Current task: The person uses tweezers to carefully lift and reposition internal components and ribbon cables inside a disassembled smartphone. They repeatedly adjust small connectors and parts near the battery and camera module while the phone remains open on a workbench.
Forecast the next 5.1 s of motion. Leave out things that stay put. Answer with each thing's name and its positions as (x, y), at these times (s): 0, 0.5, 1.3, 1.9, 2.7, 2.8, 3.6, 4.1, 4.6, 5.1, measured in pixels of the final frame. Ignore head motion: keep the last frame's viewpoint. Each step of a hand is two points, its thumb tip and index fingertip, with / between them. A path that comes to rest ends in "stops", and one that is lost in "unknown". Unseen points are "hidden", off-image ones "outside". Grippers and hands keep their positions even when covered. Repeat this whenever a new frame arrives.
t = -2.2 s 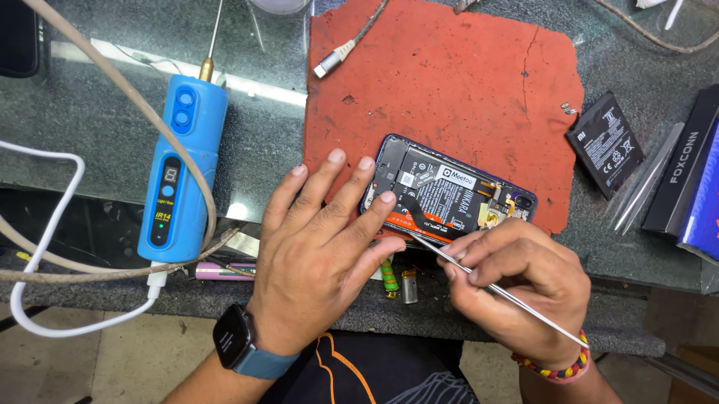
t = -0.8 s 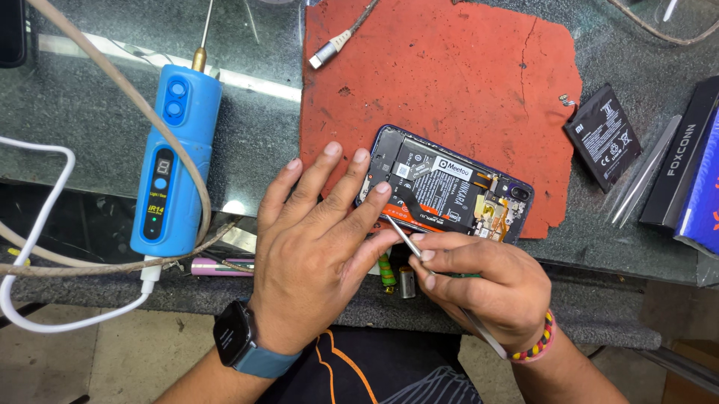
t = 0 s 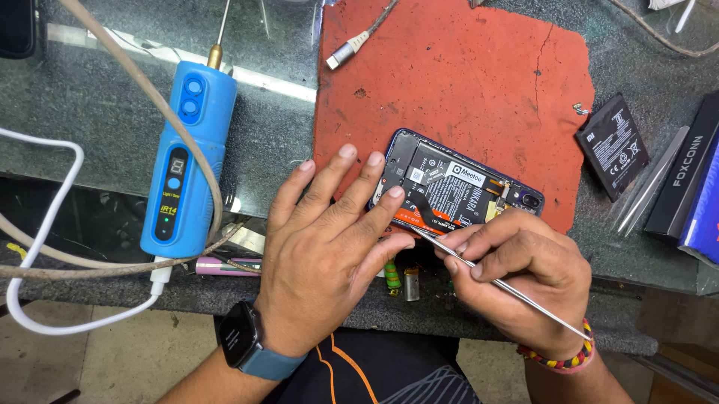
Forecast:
metal tweezers: (494, 282) (468, 298) (489, 303) (554, 325) (585, 340) (537, 323) (419, 281) (410, 273) (460, 277) (428, 283)
opened smartphone: (457, 192) (458, 194) (457, 198) (462, 200) (468, 205) stops
left hand: (406, 248)/(399, 191) (407, 247)/(397, 191) (406, 247)/(406, 199) (416, 238)/(414, 224) (362, 228)/(354, 186) (380, 236)/(365, 177) (384, 236)/(360, 162) (381, 235)/(365, 170) (390, 238)/(334, 149) (387, 233)/(337, 144)
right hand: (450, 265)/(485, 279) (428, 276)/(455, 287) (443, 276)/(475, 291) (512, 285)/(543, 310) (539, 310)/(567, 319) (498, 304)/(524, 309) (390, 260)/(411, 278) (389, 254)/(399, 273) (416, 250)/(448, 264) (395, 257)/(419, 275)

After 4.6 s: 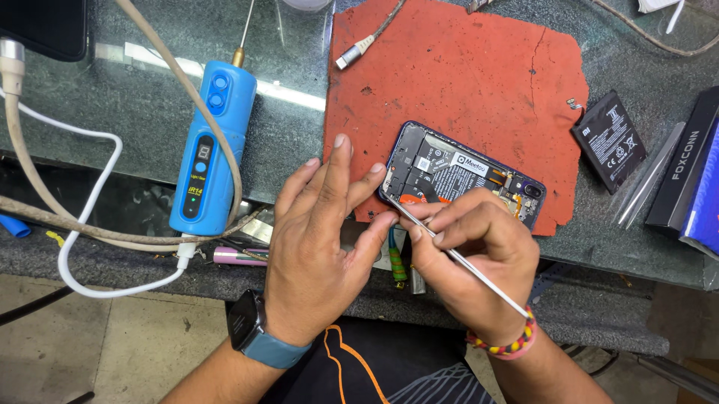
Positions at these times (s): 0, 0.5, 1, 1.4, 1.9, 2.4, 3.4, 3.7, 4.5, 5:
metal tweezers: (455, 255) (427, 264) (411, 259) (452, 262) (449, 259) (430, 279) (428, 265) (421, 262) (419, 265) (439, 280)
opened smartphone: (463, 189) (463, 189) (463, 189) (463, 189) (464, 186) (467, 190) (469, 190) (470, 189) (475, 193) (476, 196)
left hand: (390, 221)/(337, 133) (388, 215)/(341, 131) (387, 216)/(345, 134) (390, 223)/(352, 100) (385, 214)/(411, 79) (387, 218)/(424, 95) (391, 214)/(429, 95) (391, 216)/(429, 98) (385, 207)/(401, 187) (390, 193)/(397, 173)
right hand: (415, 232)/(444, 243) (396, 241)/(418, 255) (388, 232)/(401, 257) (413, 235)/(440, 249) (412, 232)/(438, 247) (394, 241)/(417, 258) (400, 240)/(415, 258) (399, 244)/(410, 254) (398, 237)/(406, 257) (407, 253)/(433, 273)

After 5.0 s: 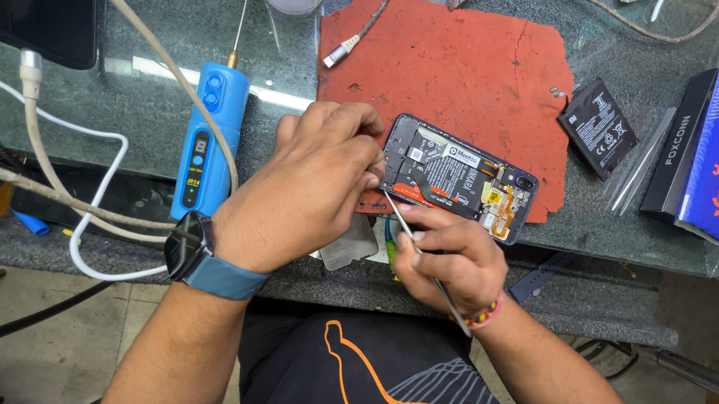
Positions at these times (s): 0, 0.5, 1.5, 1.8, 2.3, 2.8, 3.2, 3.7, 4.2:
metal tweezers: (427, 264) (461, 263) (450, 264) (436, 259) (449, 258) (430, 251) (420, 287) (424, 284) (409, 262)
opened smartphone: (456, 178) (448, 174) (443, 178) (443, 178) (443, 178) (441, 178) (442, 179) (443, 176) (443, 173)
left hand: (372, 178)/(378, 159) (356, 191)/(366, 175) (339, 184)/(341, 175) (351, 208)/(355, 185) (265, 190)/(264, 194) (368, 222)/(373, 96) (376, 221)/(380, 88) (384, 229)/(368, 96) (378, 225)/(366, 93)
right hand: (396, 239)/(420, 256) (423, 232)/(451, 249) (407, 247)/(437, 255) (395, 240)/(423, 248) (409, 239)/(439, 252) (390, 230)/(415, 239) (376, 236)/(400, 249) (383, 242)/(408, 258) (378, 230)/(403, 247)

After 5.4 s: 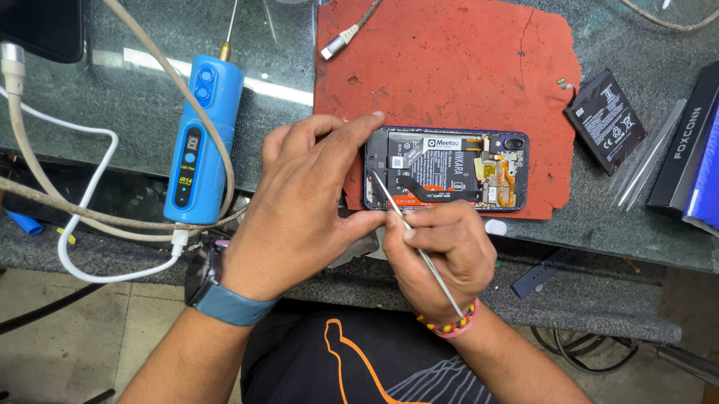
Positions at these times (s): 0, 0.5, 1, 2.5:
metal tweezers: (418, 247) (439, 249) (449, 249) (543, 302)
opened smartphone: (446, 169) (448, 172) (442, 172) (460, 157)
left hand: (382, 223)/(378, 115) (368, 190)/(374, 175) (320, 114)/(325, 115) (459, 226)/(481, 183)
right hand: (388, 216)/(413, 236) (407, 224)/(435, 243) (419, 220)/(443, 236) (516, 273)/(537, 281)

